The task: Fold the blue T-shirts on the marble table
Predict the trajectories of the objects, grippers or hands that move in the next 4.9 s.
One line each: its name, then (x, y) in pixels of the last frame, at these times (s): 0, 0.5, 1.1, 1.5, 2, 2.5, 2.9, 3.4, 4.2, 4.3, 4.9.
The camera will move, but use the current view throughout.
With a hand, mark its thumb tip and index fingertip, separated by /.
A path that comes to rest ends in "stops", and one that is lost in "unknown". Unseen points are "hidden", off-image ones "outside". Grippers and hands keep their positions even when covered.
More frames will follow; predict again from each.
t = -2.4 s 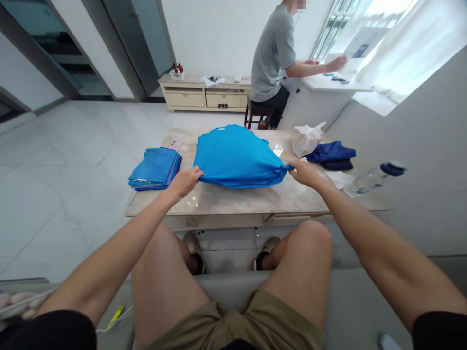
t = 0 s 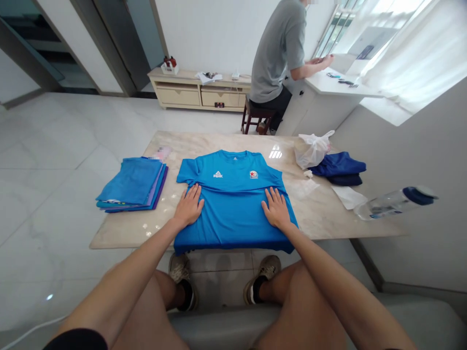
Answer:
blue T-shirt with white logos: (233, 199) (236, 197) (235, 196) (236, 195) (236, 204) (234, 205) (236, 204) (240, 213) stops
left hand: (203, 200)/(201, 187) (209, 178)/(205, 167) (208, 186)/(208, 176) (203, 209)/(200, 194) (200, 232)/(196, 216) (209, 209)/(206, 195) (210, 203)/(208, 190) (212, 222)/(210, 208) (218, 215)/(216, 201) stops
right hand: (263, 202)/(265, 190) (262, 183)/(264, 173) (263, 185)/(265, 176) (267, 201)/(269, 190) (269, 231)/(274, 216) (261, 206)/(263, 194) (262, 203)/(265, 192) (267, 220)/(271, 210) (306, 206)/(306, 206) (312, 212)/(314, 211) (316, 194)/(316, 189)

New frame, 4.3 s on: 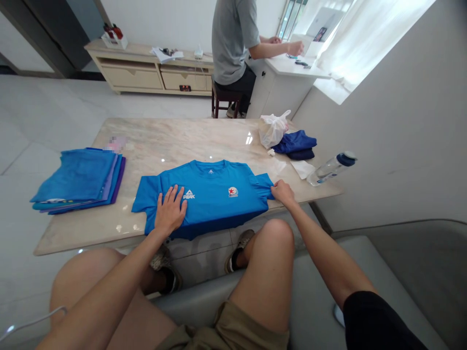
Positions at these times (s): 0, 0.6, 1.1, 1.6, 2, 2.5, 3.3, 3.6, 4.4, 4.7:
blue T-shirt with white logos: (209, 197) (210, 197) (209, 197) (210, 195) (209, 190) (205, 190) (203, 189) stops
left hand: (185, 200)/(184, 187) (185, 200)/(183, 187) (185, 200)/(184, 188) (178, 182)/(174, 171) (178, 165)/(173, 157) (175, 160)/(170, 153) (176, 199)/(173, 195) (178, 184)/(178, 185) (192, 185)/(193, 184) (192, 185)/(193, 182)
right hand: (273, 186)/(276, 185) (275, 169)/(276, 165) (253, 184)/(252, 175) (236, 175)/(239, 165) (232, 159)/(234, 150) (227, 152)/(229, 144) (256, 183)/(258, 183) (262, 167)/(270, 168) (259, 148)/(259, 149) (251, 143)/(251, 145)

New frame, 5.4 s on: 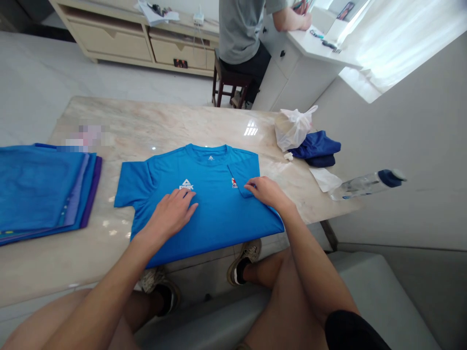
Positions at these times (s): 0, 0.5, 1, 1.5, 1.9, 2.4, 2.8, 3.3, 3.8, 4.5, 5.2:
left hand: (196, 203)/(196, 195) (125, 182)/(102, 178) (130, 178)/(127, 182) (172, 181)/(170, 178) (193, 194)/(184, 190) (189, 183)/(192, 183) (192, 170)/(193, 172) (191, 179)/(191, 167) (167, 172)/(160, 158) (192, 182)/(191, 167) (149, 185)/(150, 184)
right hand: (246, 186)/(246, 189) (248, 173)/(248, 176) (245, 171)/(245, 177) (246, 172)/(246, 177) (246, 173)/(246, 177) (251, 170)/(250, 174) (257, 169)/(255, 173) (255, 169)/(254, 173) (252, 170)/(251, 173) (266, 177)/(263, 178) (254, 187)/(248, 189)

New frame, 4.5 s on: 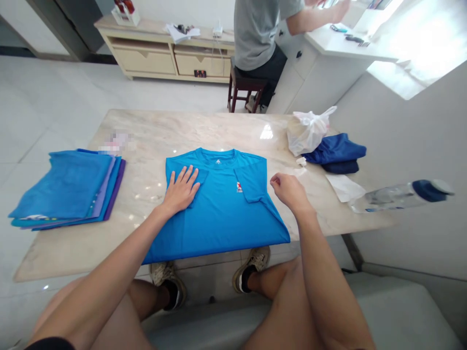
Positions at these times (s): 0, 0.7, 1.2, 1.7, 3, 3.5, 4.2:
blue T-shirt with white logos: (217, 204) (217, 204) (217, 204) (217, 204) (216, 205) (212, 206) (193, 185)
left hand: (199, 185)/(199, 170) (159, 186)/(161, 185) (199, 198)/(201, 191) (199, 198)/(199, 192) (183, 170)/(174, 164) (174, 162)/(172, 156) (130, 173)/(137, 166)
right hand: (272, 182)/(270, 184) (259, 192)/(253, 194) (242, 191)/(240, 186) (236, 172)/(233, 174) (249, 171)/(253, 161) (247, 155)/(251, 154) (257, 169)/(250, 168)

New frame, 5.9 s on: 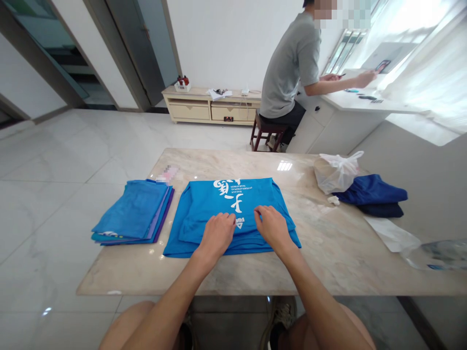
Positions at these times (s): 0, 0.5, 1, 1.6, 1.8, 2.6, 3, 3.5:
left hand: (234, 223)/(234, 224) (228, 222)/(230, 227) (230, 222)/(229, 225) (231, 222)/(231, 226) (232, 223)/(231, 227) (232, 224)/(231, 226) (232, 224)/(231, 226) (220, 219)/(226, 220)
right hand: (256, 212)/(255, 214) (254, 215)/(253, 218) (252, 212)/(251, 216) (249, 214)/(248, 218) (249, 215)/(248, 219) (248, 215)/(248, 219) (249, 215)/(248, 219) (264, 206)/(262, 209)

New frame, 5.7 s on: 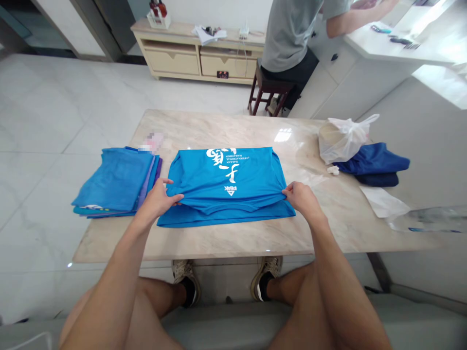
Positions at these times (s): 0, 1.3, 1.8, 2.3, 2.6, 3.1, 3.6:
blue T-shirt with white logos: (227, 185) (225, 186) (225, 193) (225, 194) (225, 194) (220, 193) (213, 192)
left hand: (184, 196)/(173, 183) (200, 214)/(196, 211) (190, 222)/(192, 221) (210, 206)/(214, 210) (248, 222)/(252, 222) (278, 216)/(262, 193) (254, 196)/(254, 197)
right hand: (285, 191)/(285, 194) (272, 190)/(274, 190) (274, 200)/(275, 203) (281, 179)/(282, 183) (279, 179)/(285, 188) (264, 187)/(268, 190) (259, 181)/(255, 190)

